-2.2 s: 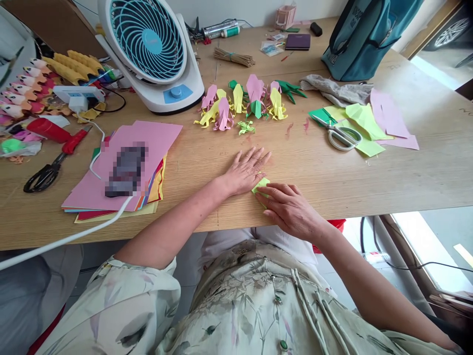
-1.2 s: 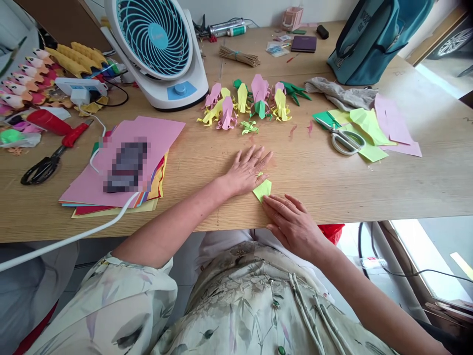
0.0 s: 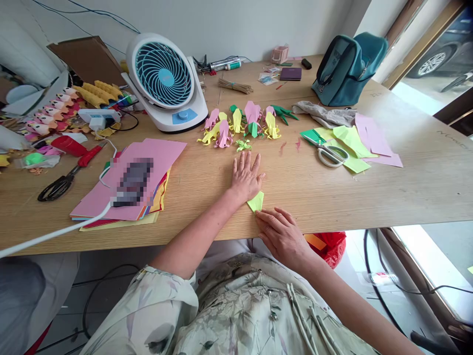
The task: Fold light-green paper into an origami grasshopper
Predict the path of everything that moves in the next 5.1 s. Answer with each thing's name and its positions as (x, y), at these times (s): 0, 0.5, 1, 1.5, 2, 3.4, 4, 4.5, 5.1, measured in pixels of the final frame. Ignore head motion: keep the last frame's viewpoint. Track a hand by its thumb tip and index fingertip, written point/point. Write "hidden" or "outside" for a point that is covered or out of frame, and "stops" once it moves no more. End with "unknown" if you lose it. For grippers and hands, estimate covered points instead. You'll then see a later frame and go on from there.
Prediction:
light-green folded origami paper: (256, 201) (257, 203) (256, 207) (256, 211) hidden (254, 173) (251, 167) (248, 172) (246, 170)
left hand: (263, 175)/(259, 155) (265, 176)/(270, 157) (277, 189)/(281, 171) (280, 189)/(283, 169) (285, 194)/(291, 173) (242, 146)/(248, 152) (255, 157)/(249, 163) (256, 158)/(249, 164) (252, 155)/(246, 164)
right hand: (260, 234)/(254, 220) (260, 231)/(254, 215) (258, 231)/(253, 216) (257, 234)/(253, 216) (256, 236)/(256, 216) (251, 174)/(263, 175) (247, 164)/(256, 179) (242, 168)/(252, 187) (240, 170)/(243, 187)

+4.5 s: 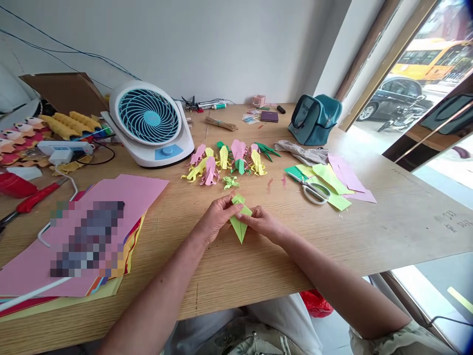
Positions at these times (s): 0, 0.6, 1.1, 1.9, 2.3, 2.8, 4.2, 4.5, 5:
light-green folded origami paper: (240, 219) (238, 218) (232, 209) (237, 193) (239, 191) (239, 191) (256, 194) (255, 193) (248, 191)
left hand: (248, 205)/(240, 210) (244, 202)/(237, 210) (233, 192)/(228, 203) (246, 200)/(238, 207) (245, 202)/(235, 212) (245, 204)/(236, 213) (254, 214)/(248, 221) (250, 213)/(245, 220) (242, 203)/(237, 212)
right hand: (234, 217)/(244, 234) (232, 220)/(234, 236) (234, 222)/(228, 235) (237, 210)/(235, 224) (239, 208)/(235, 222) (238, 210)/(238, 224) (252, 197)/(255, 207) (253, 195)/(257, 207) (257, 193)/(255, 190)

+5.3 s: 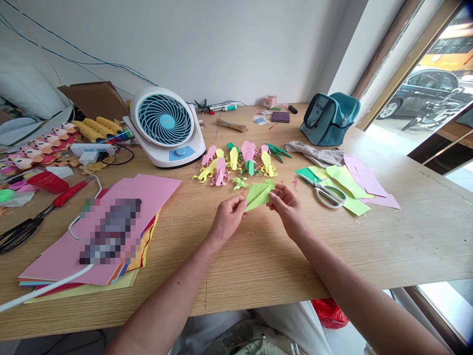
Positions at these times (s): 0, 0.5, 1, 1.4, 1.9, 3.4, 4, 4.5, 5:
light-green folded origami paper: (259, 194) (259, 197) (253, 208) (249, 205) (248, 205) (260, 249) (260, 249) (261, 246) (259, 243)
left hand: (249, 201)/(247, 211) (250, 199)/(251, 190) (250, 207)/(258, 200) (248, 203)/(246, 199) (250, 202)/(244, 199) (249, 243)/(258, 244) (252, 243)/(261, 244) (252, 237)/(251, 240) (252, 236)/(251, 237)
right hand: (269, 193)/(269, 188) (269, 193)/(271, 187) (263, 198)/(267, 195) (262, 201)/(260, 198) (260, 206)/(258, 198) (271, 248)/(262, 246) (270, 248)/(260, 246) (270, 239)/(270, 236) (270, 237)/(268, 232)

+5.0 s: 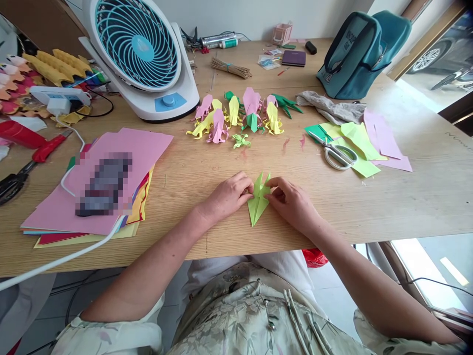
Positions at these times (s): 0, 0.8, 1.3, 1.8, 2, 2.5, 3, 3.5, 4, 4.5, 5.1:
light-green folded origami paper: (258, 201) (259, 198) (258, 197) (257, 197) (257, 196) (260, 195) (258, 193) (258, 193) (260, 191) stops
left hand: (251, 195)/(250, 196) (252, 198)/(255, 201) (249, 203)/(259, 197) (247, 207)/(258, 200) (245, 209)/(259, 201) (246, 208)/(260, 198) (246, 210)/(262, 199) (246, 212)/(261, 202) (263, 224)/(265, 199) (268, 237)/(265, 199) (268, 238)/(268, 199)
right hand: (270, 196)/(268, 191) (273, 196)/(264, 194) (272, 196)/(262, 196) (271, 197)/(256, 194) (269, 199)/(256, 195) (276, 195)/(265, 192) (273, 201)/(259, 197) (273, 202)/(262, 194) (277, 204)/(263, 190) (272, 214)/(260, 192) (266, 192)/(260, 170)

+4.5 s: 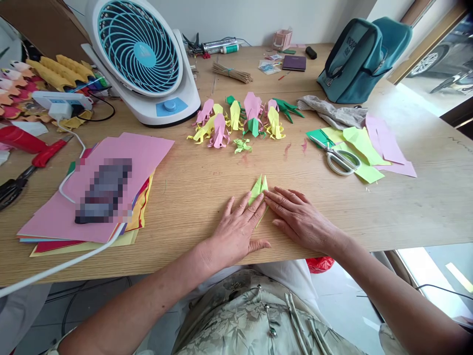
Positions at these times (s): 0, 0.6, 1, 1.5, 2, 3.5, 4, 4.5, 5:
light-green folded origami paper: (259, 191) (259, 194) (254, 196) (259, 201) (260, 198) (263, 207) (265, 210) stops
left hand: (271, 245)/(266, 205) (270, 246)/(270, 205) (271, 245)/(267, 208) (270, 247)/(262, 204) (269, 244)/(264, 205) (266, 202)/(276, 180) (264, 201)/(269, 180) (266, 203)/(276, 184) (267, 203)/(273, 183)
right hand: (274, 221)/(262, 198) (268, 198)/(262, 176) (263, 208)/(253, 186) (262, 212)/(253, 185) (265, 208)/(254, 184) (278, 187)/(274, 163) (278, 231)/(261, 215) (271, 246)/(257, 227) (274, 254)/(257, 241)

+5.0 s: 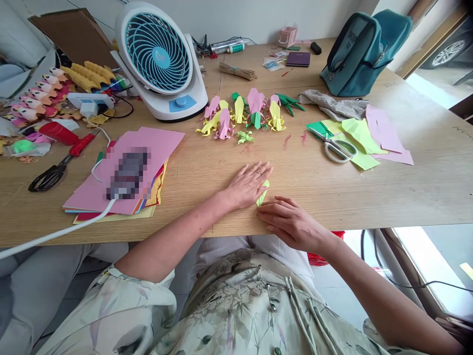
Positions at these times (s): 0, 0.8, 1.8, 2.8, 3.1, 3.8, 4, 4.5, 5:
light-green folded origami paper: (262, 194) (261, 194) (263, 183) (249, 187) (253, 185) (257, 185) (255, 185) (259, 189) (263, 197)
left hand: (266, 187)/(272, 169) (273, 202)/(271, 173) (273, 197)/(255, 173) (288, 212)/(271, 178) (286, 223)/(268, 186) (267, 214)/(247, 182) (263, 210)/(241, 179) (268, 225)/(254, 190) (274, 240)/(264, 199)
right hand: (269, 226)/(255, 216) (282, 220)/(268, 205) (287, 207)/(277, 199) (273, 186)/(269, 185) (278, 193)/(267, 179) (265, 212)/(263, 180) (265, 212)/(263, 180) (265, 218)/(263, 185) (275, 223)/(274, 190)

